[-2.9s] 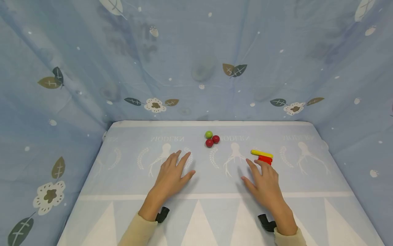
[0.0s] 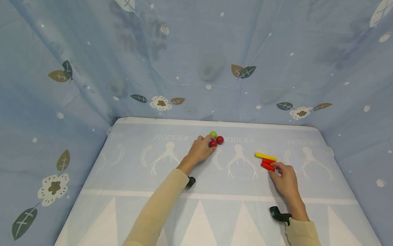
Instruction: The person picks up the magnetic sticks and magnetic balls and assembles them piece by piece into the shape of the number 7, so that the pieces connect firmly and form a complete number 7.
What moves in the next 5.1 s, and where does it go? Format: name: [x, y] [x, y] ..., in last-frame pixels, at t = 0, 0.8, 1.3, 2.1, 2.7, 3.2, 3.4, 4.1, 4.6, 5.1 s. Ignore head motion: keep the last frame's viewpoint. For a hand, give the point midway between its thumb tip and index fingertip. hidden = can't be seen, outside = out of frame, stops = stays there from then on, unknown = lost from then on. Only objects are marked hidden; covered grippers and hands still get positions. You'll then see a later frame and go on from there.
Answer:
red magnetic ball: [213, 143] [210, 145] [200, 150] [184, 159] stops
short red magnetic stick: [268, 167] [264, 164] [247, 158] [222, 156] [208, 158] [199, 160] [197, 162] [194, 162] stops
left hand: [213, 143] [210, 146] [200, 150] [183, 160] stops
right hand: [270, 169] [266, 166] [249, 161] [222, 157] [209, 160] [200, 162] [198, 163] [194, 164] [194, 163] [202, 160]

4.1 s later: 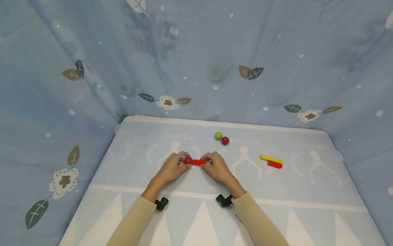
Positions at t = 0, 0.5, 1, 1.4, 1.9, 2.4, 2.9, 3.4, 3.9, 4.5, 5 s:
red magnetic ball: [225, 141] [225, 141] [225, 141] [225, 141] [225, 141] [225, 141] [225, 141] [225, 141] [226, 142] [223, 151] [217, 156]
right hand: [199, 164] [199, 163] [207, 160] [214, 159] [225, 149] [228, 141] [225, 140] [225, 141] [225, 142] [222, 151] [216, 156]

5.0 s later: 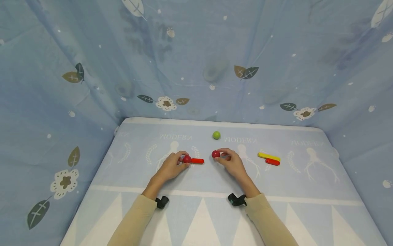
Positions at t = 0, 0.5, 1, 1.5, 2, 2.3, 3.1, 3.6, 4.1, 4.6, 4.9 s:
red magnetic ball: [216, 154] [212, 159] [209, 160] stops
right hand: [215, 155] [210, 160] [207, 161] [206, 162] [206, 162] [213, 160] [243, 160] [264, 161] [274, 163] stops

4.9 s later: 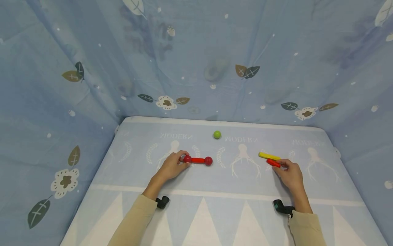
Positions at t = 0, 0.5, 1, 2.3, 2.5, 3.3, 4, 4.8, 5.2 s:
short red magnetic stick: [274, 163] [273, 164] [267, 161] [218, 164] [211, 167] [193, 180] stops
right hand: [275, 165] [275, 166] [268, 163] [218, 167] [211, 169] [193, 182] [191, 184] [203, 176] [214, 171]

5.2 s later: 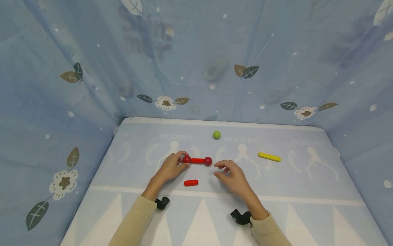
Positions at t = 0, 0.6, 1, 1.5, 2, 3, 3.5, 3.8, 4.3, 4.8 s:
long yellow magnetic stick: [269, 157] [269, 157] [269, 157] [269, 157] [269, 157] [269, 157] [268, 154] [266, 152] [256, 157] [245, 160]
right hand: [213, 171] [228, 167] [242, 165] [258, 162] [269, 153] [266, 156] [265, 153] [264, 151] [255, 154] [244, 157]

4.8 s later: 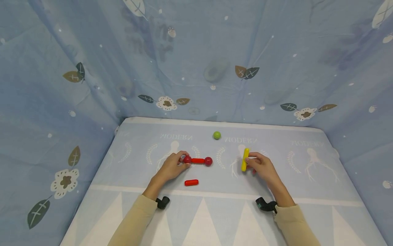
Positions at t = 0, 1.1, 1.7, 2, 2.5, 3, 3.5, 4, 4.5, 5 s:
long yellow magnetic stick: [245, 160] [220, 170] [211, 173] [208, 176] [206, 177] stops
left hand: [187, 161] [187, 161] [187, 161] [187, 161] [187, 161] [188, 161] [187, 161] [183, 159] [190, 182] [191, 184]
right hand: [245, 157] [219, 169] [211, 173] [208, 175] [205, 176] [204, 175] stops

